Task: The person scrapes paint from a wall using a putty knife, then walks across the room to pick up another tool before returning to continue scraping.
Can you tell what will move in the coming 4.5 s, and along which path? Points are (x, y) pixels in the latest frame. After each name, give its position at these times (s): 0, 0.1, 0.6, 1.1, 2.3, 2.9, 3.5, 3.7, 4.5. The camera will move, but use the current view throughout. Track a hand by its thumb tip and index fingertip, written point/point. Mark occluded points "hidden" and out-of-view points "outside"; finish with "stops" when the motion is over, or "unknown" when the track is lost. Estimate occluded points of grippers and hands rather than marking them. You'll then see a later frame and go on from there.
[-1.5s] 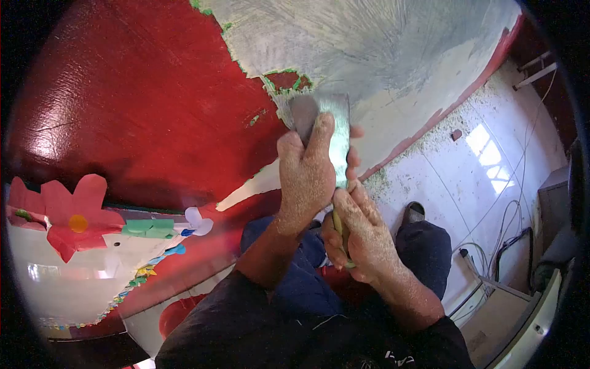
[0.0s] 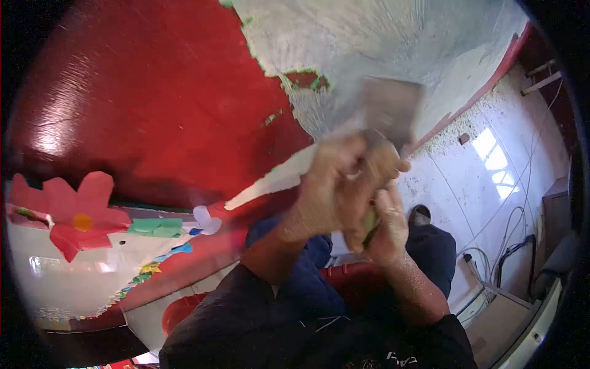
metal putty knife with pale green handle: (387, 148) (419, 150) (433, 148) (435, 140) (400, 116) (392, 117) (386, 120) (386, 118) (407, 121)
left hand: (381, 139)/(389, 135) (393, 173)/(386, 126) (413, 173)/(411, 144) (411, 136)/(411, 133) (349, 82)/(385, 72) (341, 81)/(389, 78) (327, 77)/(373, 67) (322, 69)/(373, 63) (373, 77)/(400, 79)
right hand: (383, 182)/(365, 190) (414, 173)/(396, 177) (425, 158)/(420, 165) (438, 163)/(427, 148) (417, 141)/(417, 157) (402, 151)/(400, 151) (395, 158)/(389, 161) (393, 152)/(386, 149) (420, 143)/(405, 149)

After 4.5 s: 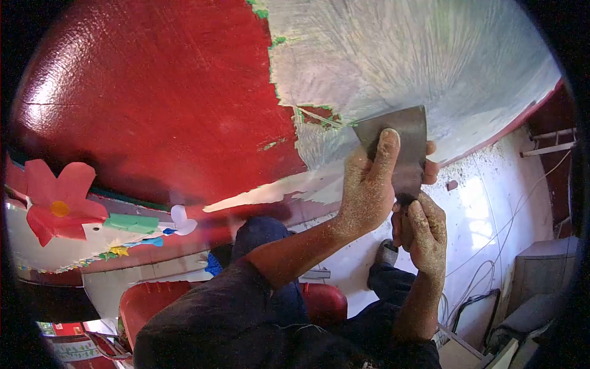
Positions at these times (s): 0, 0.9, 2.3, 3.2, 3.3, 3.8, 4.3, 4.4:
metal putty knife with pale green handle: (407, 177) (407, 172) (404, 176) (407, 175) (395, 176) (401, 178) (400, 178) (371, 171)
left hand: (389, 129)/(413, 133) (382, 124)/(407, 126) (383, 123)/(404, 129) (378, 117)/(407, 124) (371, 119)/(400, 125) (377, 118)/(402, 126) (372, 114)/(403, 120) (336, 111)/(377, 109)
right hand: (412, 201)/(395, 201) (417, 200)/(407, 197) (412, 204)/(401, 204) (411, 206)/(404, 204) (399, 209)/(393, 205) (408, 210)/(399, 205) (403, 208)/(401, 203) (379, 212)/(376, 206)

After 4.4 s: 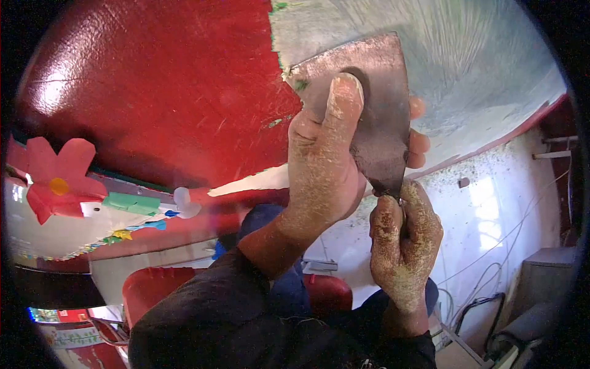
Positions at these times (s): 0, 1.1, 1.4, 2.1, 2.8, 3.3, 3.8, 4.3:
metal putty knife with pale green handle: (382, 152) (409, 167) (414, 163) (413, 162) (417, 164) stops
left hand: (344, 83)/(389, 86) (381, 98)/(409, 109) (397, 100)/(417, 109) (389, 98)/(415, 107) (394, 100)/(419, 110) (398, 98)/(421, 109) (401, 94)/(424, 107) (395, 96)/(420, 107)
right hand: (390, 199)/(387, 193) (410, 202)/(400, 201) (421, 199)/(411, 195) (417, 204)/(410, 198) (422, 202)/(415, 197) stops

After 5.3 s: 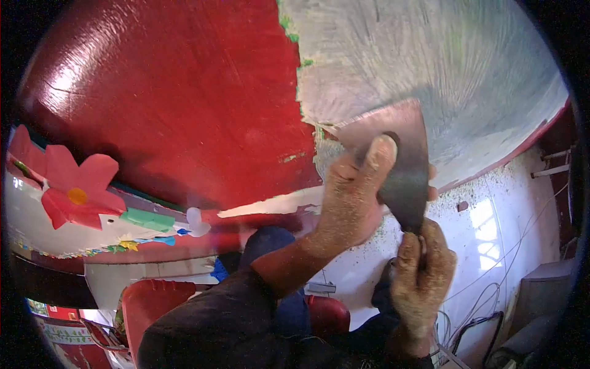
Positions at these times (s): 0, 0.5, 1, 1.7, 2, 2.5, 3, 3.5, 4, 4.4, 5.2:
metal putty knife with pale green handle: (407, 196) (407, 199) (408, 198) (406, 202) (403, 200) (403, 200) (403, 196) (407, 199) (400, 198) (403, 199) (426, 218)
left hand: (375, 139)/(405, 144) (379, 139)/(405, 145) (380, 143)/(407, 146) (378, 144)/(405, 146) (377, 141)/(401, 144) (388, 146)/(409, 151) (385, 142)/(406, 150) (392, 147)/(410, 148) (380, 141)/(402, 148) (385, 141)/(407, 147) (444, 281)/(443, 266)
right hand: (408, 233)/(408, 220) (412, 237)/(410, 224) (409, 235)/(407, 223) (407, 239)/(405, 226) (402, 237)/(401, 228) (402, 234)/(401, 226) (404, 232)/(401, 224) (405, 234)/(402, 226) (396, 232)/(392, 226) (398, 232)/(396, 224) (414, 239)/(409, 238)

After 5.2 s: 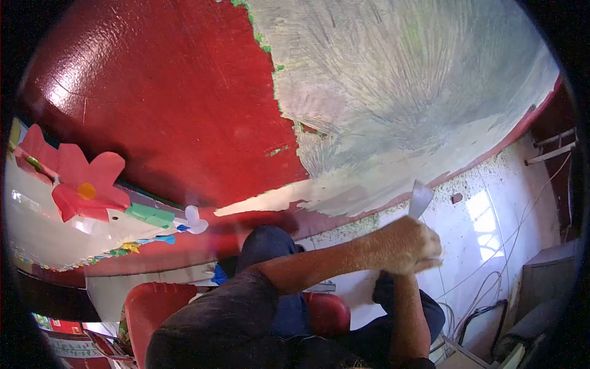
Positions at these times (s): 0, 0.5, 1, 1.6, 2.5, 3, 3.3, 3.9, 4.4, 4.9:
metal putty knife with pale green handle: (417, 208) (384, 216) (320, 225) (317, 219) (296, 222) (346, 246) (376, 211) (387, 181) stops
left hand: (435, 264)/(433, 250) (363, 219)/(364, 213) (241, 241)/(251, 238) (241, 241)/(249, 239) (235, 244)/(244, 243) (309, 228)/(328, 217) (361, 167)/(385, 167) (355, 143)/(385, 146) (359, 144)/(385, 150) (361, 142)/(388, 151)
right hand: (407, 230)/(401, 229) (379, 233)/(376, 223) (316, 241)/(301, 245) (313, 229)/(301, 232) (297, 232)/(282, 237) (351, 270)/(338, 264) (384, 232)/(366, 224) (390, 201)/(382, 185) (391, 202)/(384, 219) (389, 205)/(393, 180)

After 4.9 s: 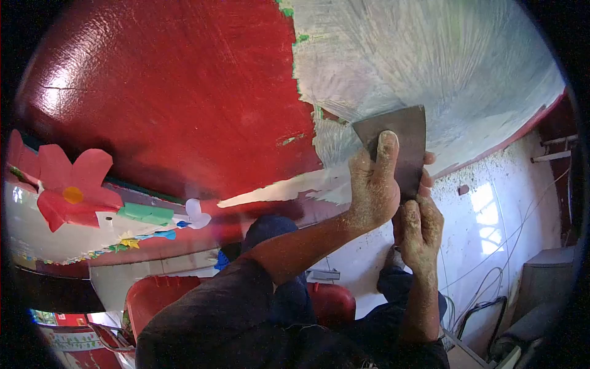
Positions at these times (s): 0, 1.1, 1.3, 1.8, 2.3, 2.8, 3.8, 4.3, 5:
metal putty knife with pale green handle: (408, 173) (406, 176) (402, 174) (405, 177) (399, 170) (403, 180) (411, 185) (403, 187) (406, 181)
left hand: (384, 132)/(411, 143) (378, 126)/(406, 139) (373, 125)/(403, 140) (380, 131)/(407, 141) (372, 122)/(399, 135) (381, 128)/(406, 141) (389, 140)/(415, 154) (382, 133)/(410, 151) (382, 127)/(413, 147)
right hand: (408, 202)/(412, 173) (405, 205)/(415, 172) (402, 205)/(412, 173) (405, 206)/(412, 174) (397, 201)/(404, 170) (404, 217)/(412, 186) (412, 226)/(405, 201) (404, 227)/(392, 214) (407, 224)/(396, 203)

